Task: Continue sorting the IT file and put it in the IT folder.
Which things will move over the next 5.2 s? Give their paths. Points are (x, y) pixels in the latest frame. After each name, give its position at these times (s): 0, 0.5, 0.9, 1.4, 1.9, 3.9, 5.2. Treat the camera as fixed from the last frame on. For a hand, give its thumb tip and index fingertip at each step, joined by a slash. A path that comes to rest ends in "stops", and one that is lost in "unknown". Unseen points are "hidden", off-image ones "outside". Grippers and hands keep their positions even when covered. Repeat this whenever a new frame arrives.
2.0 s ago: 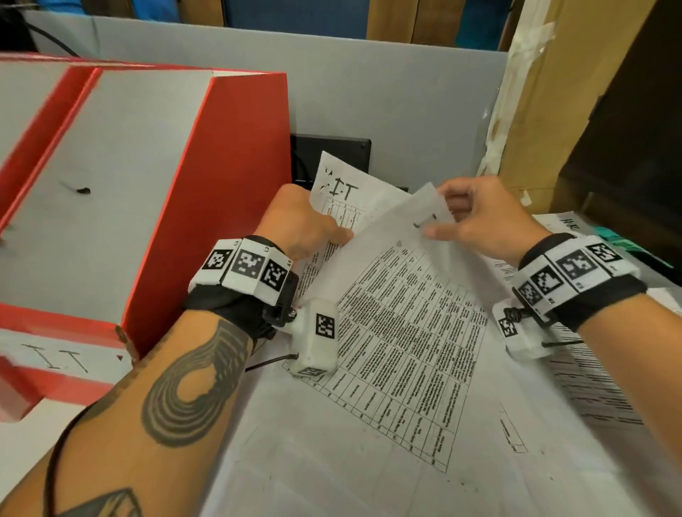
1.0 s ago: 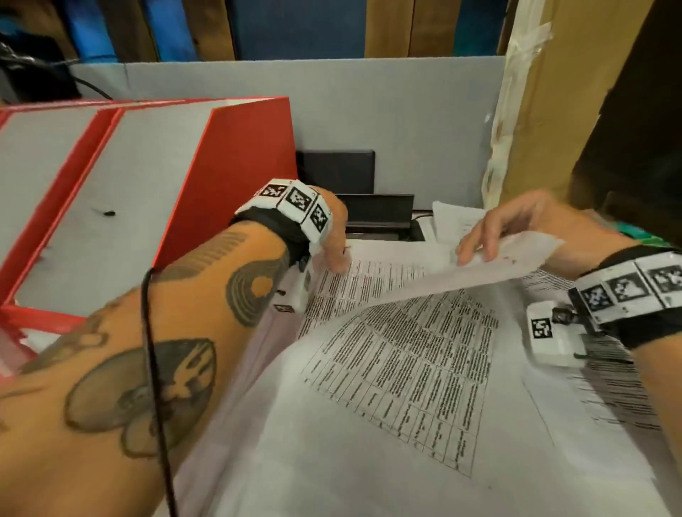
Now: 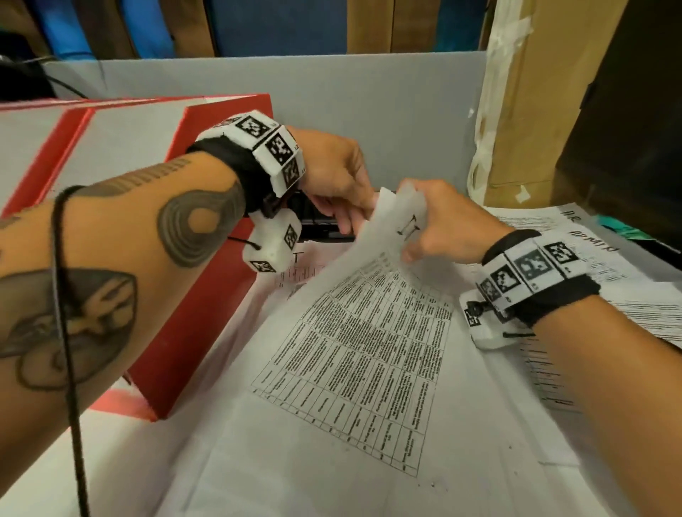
printed sheets marked IT: (362, 357) (361, 369) (359, 369) (358, 376) (360, 377) (383, 133) (343, 157)
left hand: (373, 206)/(361, 222) (291, 245)/(286, 223) (300, 211)/(296, 203) (375, 198)/(365, 219) (333, 269)/(333, 251) (326, 37)/(296, 40) (331, 123)/(315, 96)
right hand: (403, 259)/(393, 225) (405, 268)/(398, 254) (388, 262)/(376, 240) (412, 269)/(403, 229) (403, 271)/(399, 261) (475, 96)/(483, 67) (436, 139)/(441, 106)

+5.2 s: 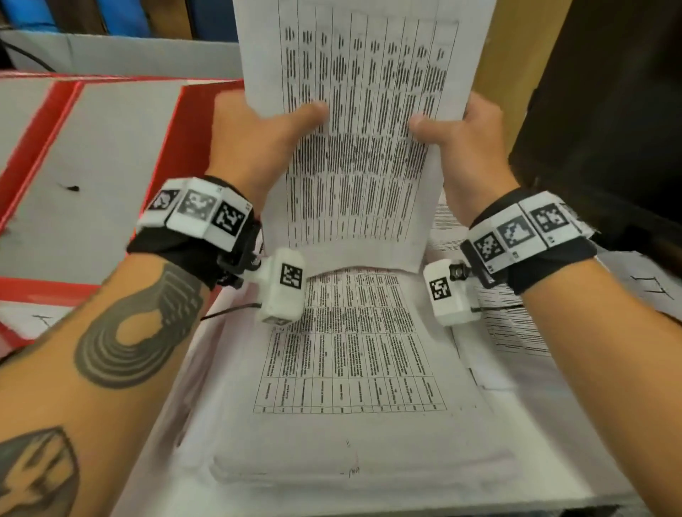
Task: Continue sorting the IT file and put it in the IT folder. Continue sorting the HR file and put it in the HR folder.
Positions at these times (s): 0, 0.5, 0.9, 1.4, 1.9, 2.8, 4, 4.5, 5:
printed sheets marked IT: (357, 123) (485, 146) outside (620, 303) (606, 310) (530, 319) stops
printed sheets marked HR: (350, 346) (350, 346) (350, 346) (350, 346) (350, 346) (350, 346) (415, 333) (398, 325) (431, 332)
left hand: (323, 106)/(308, 82) (335, 147)/(333, 156) (467, 217)/(441, 209) (442, 232)/(444, 240) (447, 241)/(443, 251) (283, 267)/(287, 237) (298, 249)/(291, 233) (328, 206)/(339, 215) (299, 266)/(298, 242)
right hand: (411, 126)/(415, 98) (466, 149)/(489, 129) (530, 185)/(505, 148) (522, 220)/(506, 216) (520, 243)/(518, 243) (373, 264)/(372, 235) (387, 242)/(392, 240) (362, 233)/(373, 224) (409, 238)/(392, 224)

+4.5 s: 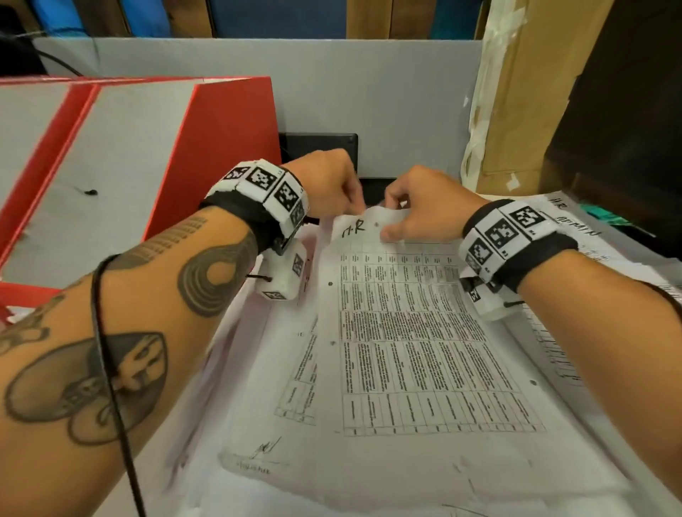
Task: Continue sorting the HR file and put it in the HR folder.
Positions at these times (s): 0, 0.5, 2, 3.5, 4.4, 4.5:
printed sheets marked HR: (421, 341) (457, 351) (453, 348) (444, 357) (433, 352) (429, 353)
left hand: (347, 208)/(359, 218) (317, 270)/(316, 244) (380, 147)/(393, 205) (333, 267)/(322, 248) (349, 217)/(345, 212) (374, 222)/(362, 212)
right hand: (383, 237)/(395, 227) (434, 242)/(416, 226) (435, 252)/(422, 206) (427, 245)/(417, 227) (386, 243)/(376, 224) (392, 241)/(389, 222)

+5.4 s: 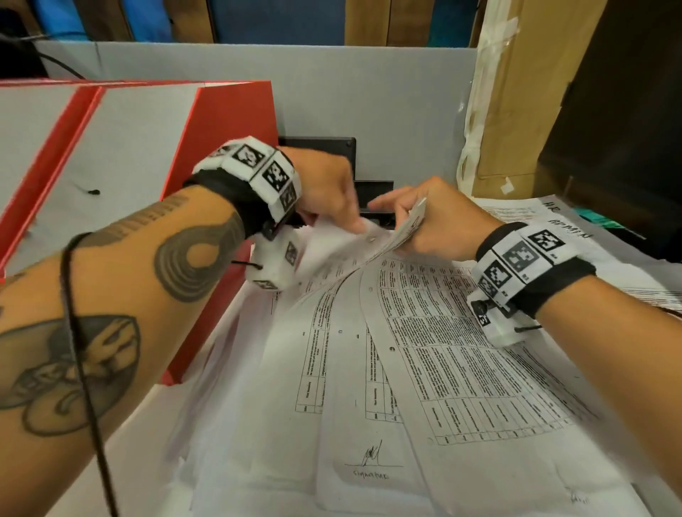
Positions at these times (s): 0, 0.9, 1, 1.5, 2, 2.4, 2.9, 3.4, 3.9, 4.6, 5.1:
printed sheets marked HR: (437, 352) (440, 352) (438, 348) (444, 354) (414, 307) hidden hidden hidden (392, 100) (368, 135) (368, 133)
left hand: (366, 231)/(347, 235) (327, 241)/(319, 235) (340, 231)/(330, 230) (371, 170)/(363, 213) (439, 119)/(422, 195) unknown
right hand: (389, 251)/(387, 241) (399, 246)/(398, 235) (396, 247)/(390, 232) (414, 246)/(416, 240) (394, 216)/(396, 183) unknown

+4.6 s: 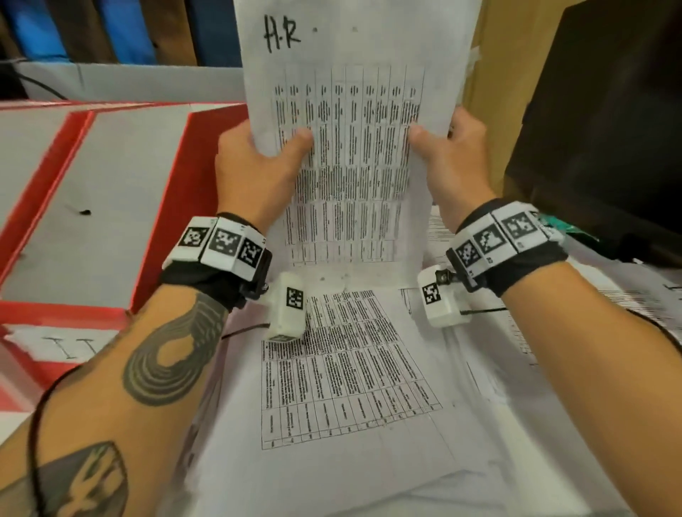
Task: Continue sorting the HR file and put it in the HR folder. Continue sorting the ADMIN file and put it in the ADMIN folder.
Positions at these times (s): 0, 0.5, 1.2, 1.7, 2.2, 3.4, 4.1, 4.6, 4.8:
printed sheets marked HR: (350, 155) (350, 157) (356, 157) (412, 126) (430, 116) (443, 174) (453, 186) (460, 185) (459, 188)
paper pile marked ADMIN: hidden hidden hidden hidden hidden (488, 241) (467, 247) stops
left hand: (305, 129)/(296, 115) (310, 139)/(304, 125) (323, 168)/(309, 153) (333, 179)/(328, 181) (374, 152)/(354, 158) (396, 192)/(388, 189) (416, 216)/(402, 219) (412, 214)/(414, 215) (410, 216)/(413, 218)
right hand: (414, 128)/(413, 107) (418, 131)/(418, 110) (400, 177)/(406, 151) (435, 174)/(436, 151) (453, 164)/(453, 159) (494, 242)/(475, 224) (486, 245)/(461, 232) stops

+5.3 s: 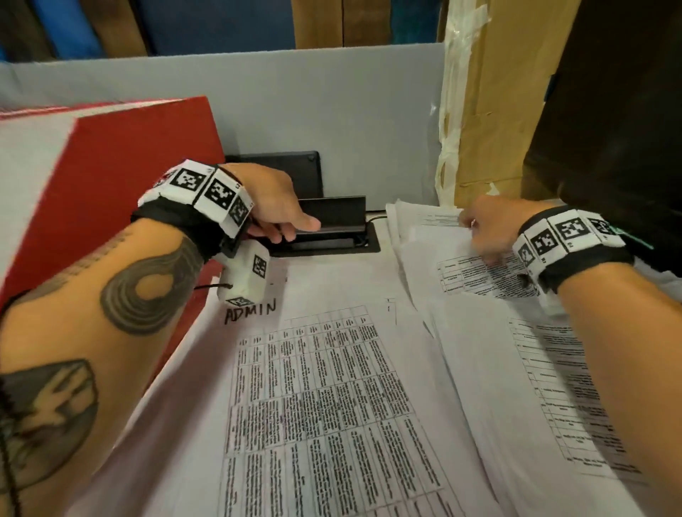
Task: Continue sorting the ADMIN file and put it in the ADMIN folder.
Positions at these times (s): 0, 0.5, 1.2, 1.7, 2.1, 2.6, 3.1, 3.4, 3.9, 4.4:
printed sheets marked ADMIN: (320, 416) (320, 416) (374, 377) (404, 367) (392, 390) (400, 418) (414, 392) (413, 402) (399, 411) (380, 387)
paper pile marked ADMIN: (469, 272) (545, 273) hidden hidden hidden hidden hidden hidden hidden hidden
left hand: (320, 220)/(298, 232) (267, 314)/(258, 276) (290, 279)/(277, 261) (255, 266)/(255, 275) (272, 239)/(279, 276) (257, 238)/(251, 252) (247, 261)/(241, 246) (241, 226)/(234, 220) (246, 228)/(261, 240) (268, 216)/(265, 264)
right hand: (485, 251)/(465, 236) (337, 329)/(326, 295) (333, 255)/(335, 243) (395, 237)/(380, 229) (353, 265)/(365, 260) (386, 272)/(393, 262) (394, 259)/(373, 247) (360, 274)/(356, 268) (339, 284)/(327, 271) (366, 254)/(363, 243)

